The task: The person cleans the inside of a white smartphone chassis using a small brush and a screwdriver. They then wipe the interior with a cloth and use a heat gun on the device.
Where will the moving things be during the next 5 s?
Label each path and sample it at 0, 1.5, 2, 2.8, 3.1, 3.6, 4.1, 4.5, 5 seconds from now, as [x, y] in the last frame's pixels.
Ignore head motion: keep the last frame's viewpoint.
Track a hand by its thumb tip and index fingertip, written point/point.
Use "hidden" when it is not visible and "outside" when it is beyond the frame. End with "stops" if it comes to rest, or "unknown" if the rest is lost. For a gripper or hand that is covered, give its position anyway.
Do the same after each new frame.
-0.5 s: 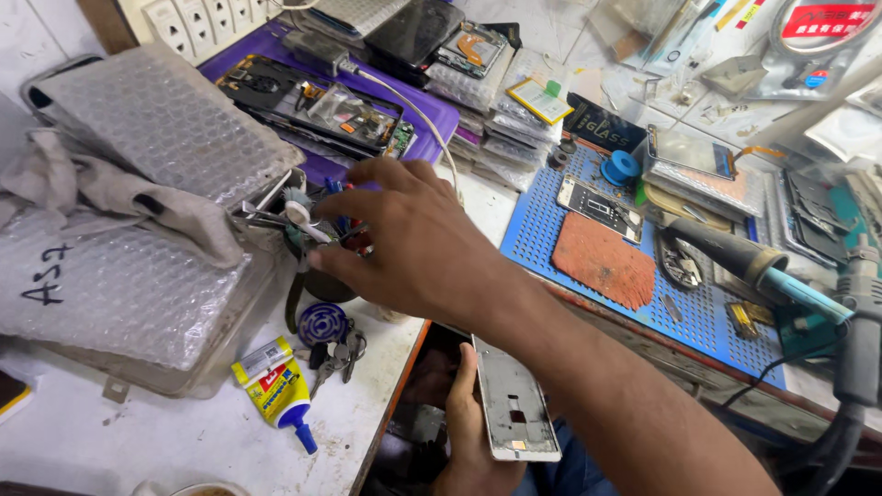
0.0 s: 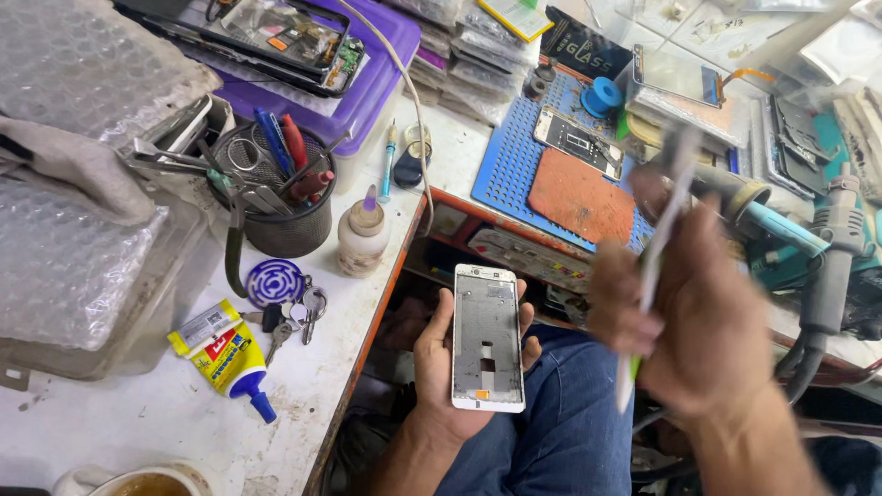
white smartphone chassis: [488, 338] [510, 380] [517, 393] [517, 385] [516, 396] [502, 381] [499, 384] [495, 390] [501, 383]
white toothbrush with green grip: [653, 269] [600, 292] [597, 316] [567, 393] [591, 340] [566, 387] [576, 386] [643, 317] [634, 334]
left hand: [443, 291]/[501, 279] [478, 321]/[528, 308] [486, 325]/[543, 316] [485, 328]/[537, 311] [485, 330]/[544, 325] [466, 322]/[515, 301] [464, 323]/[514, 305] [466, 325]/[514, 307] [473, 325]/[519, 307]
right hand: [686, 233]/[621, 205] [607, 360]/[574, 323] [624, 368]/[592, 333] [619, 386]/[592, 340] [632, 381]/[601, 343] [618, 391]/[594, 353] [619, 382]/[593, 342] [639, 371]/[621, 333] [653, 381]/[636, 340]

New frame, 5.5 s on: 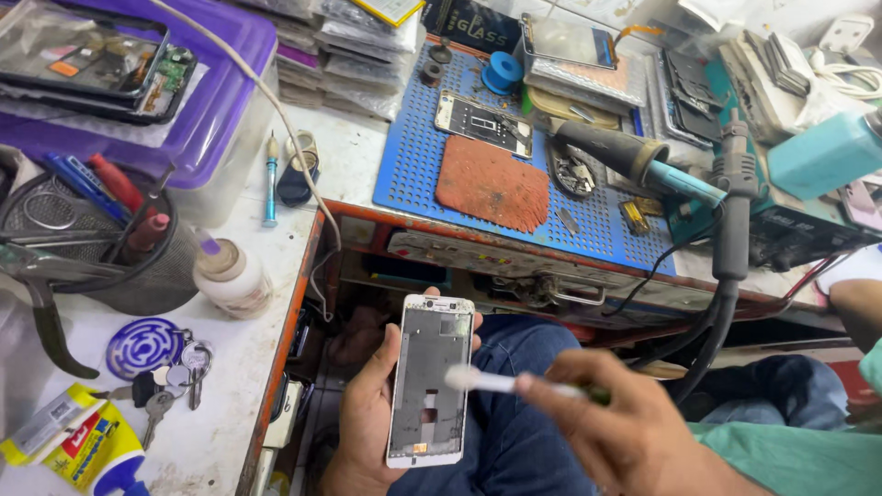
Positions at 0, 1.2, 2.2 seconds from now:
white smartphone chassis: [431, 380] [436, 367] [404, 343]
white toothbrush with green grip: [526, 386] [464, 419] [563, 348]
left hand: [387, 327]/[441, 295] [389, 320]/[438, 287] [356, 301]/[398, 268]
right hand: [578, 401]/[540, 372] [525, 438]/[488, 408] [589, 373]/[565, 340]

